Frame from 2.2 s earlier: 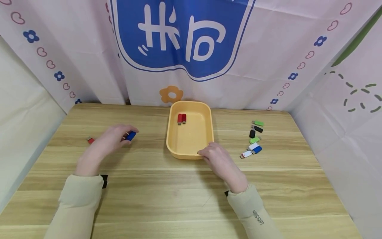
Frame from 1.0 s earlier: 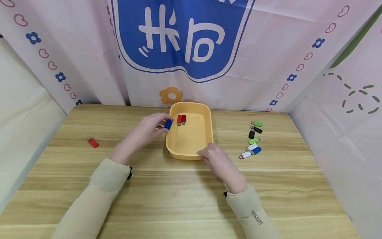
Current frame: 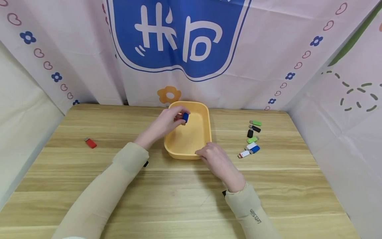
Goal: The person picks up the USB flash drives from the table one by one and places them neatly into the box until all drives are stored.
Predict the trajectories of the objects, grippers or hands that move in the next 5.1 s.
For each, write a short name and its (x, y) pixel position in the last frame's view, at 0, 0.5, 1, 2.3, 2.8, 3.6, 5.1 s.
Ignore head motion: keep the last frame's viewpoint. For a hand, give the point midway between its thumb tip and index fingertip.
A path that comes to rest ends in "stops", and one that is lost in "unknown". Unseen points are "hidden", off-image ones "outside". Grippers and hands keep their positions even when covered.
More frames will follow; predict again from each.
left hand: (182, 118) (184, 116) (186, 116) (186, 119) (183, 118) (182, 117) (172, 112)

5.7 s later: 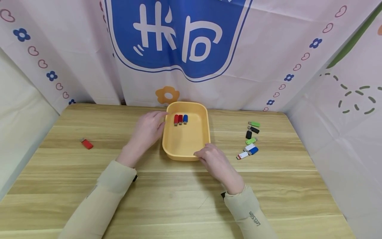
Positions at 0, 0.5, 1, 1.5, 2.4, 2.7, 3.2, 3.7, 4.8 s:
red USB flash drive: (87, 144) (87, 144) (87, 144) (87, 144) (88, 148) (88, 142) (93, 142) (106, 125) (176, 119)
left hand: (161, 118) (140, 117) (119, 116) (86, 124) (82, 147) (83, 145) (88, 145) (105, 127) (174, 122)

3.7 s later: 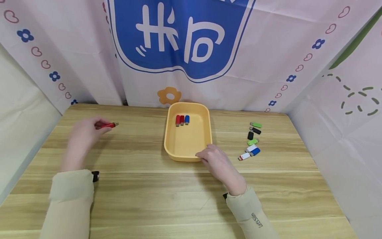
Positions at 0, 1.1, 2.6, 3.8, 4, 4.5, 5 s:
red USB flash drive: (109, 125) (179, 119) (196, 124) (197, 122) stops
left hand: (107, 127) (176, 122) (188, 124) stops

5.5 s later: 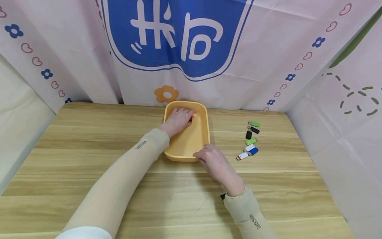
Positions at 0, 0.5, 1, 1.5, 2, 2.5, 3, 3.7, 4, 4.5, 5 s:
left hand: (188, 118) (185, 117) (179, 113) (175, 116) (166, 126) (160, 129) (159, 134) (158, 139) stops
right hand: (191, 157) (191, 158) (190, 157) (190, 158) (190, 158) (190, 158) (190, 158) (193, 154) (209, 146) (238, 146) (235, 156)

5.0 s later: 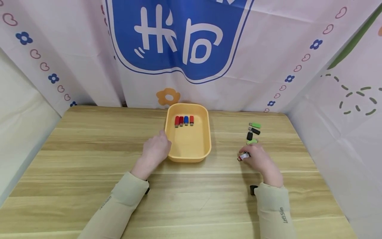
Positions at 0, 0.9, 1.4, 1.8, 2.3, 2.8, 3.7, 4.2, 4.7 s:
white USB flash drive with red trim: (244, 156) (242, 158) (239, 152) (236, 148) (229, 138) (221, 128) (203, 123) (200, 124) (197, 124)
right hand: (237, 156) (235, 159) (231, 153) (227, 149) (222, 138) (213, 127) (195, 123) (192, 124) (190, 124)

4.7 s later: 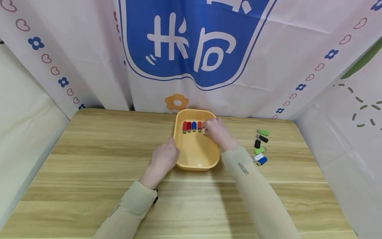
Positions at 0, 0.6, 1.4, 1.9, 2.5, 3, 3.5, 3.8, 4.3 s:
right hand: (198, 130) (200, 127) (199, 129) (201, 130) (201, 130) (198, 126) (202, 126) (208, 127) (230, 133)

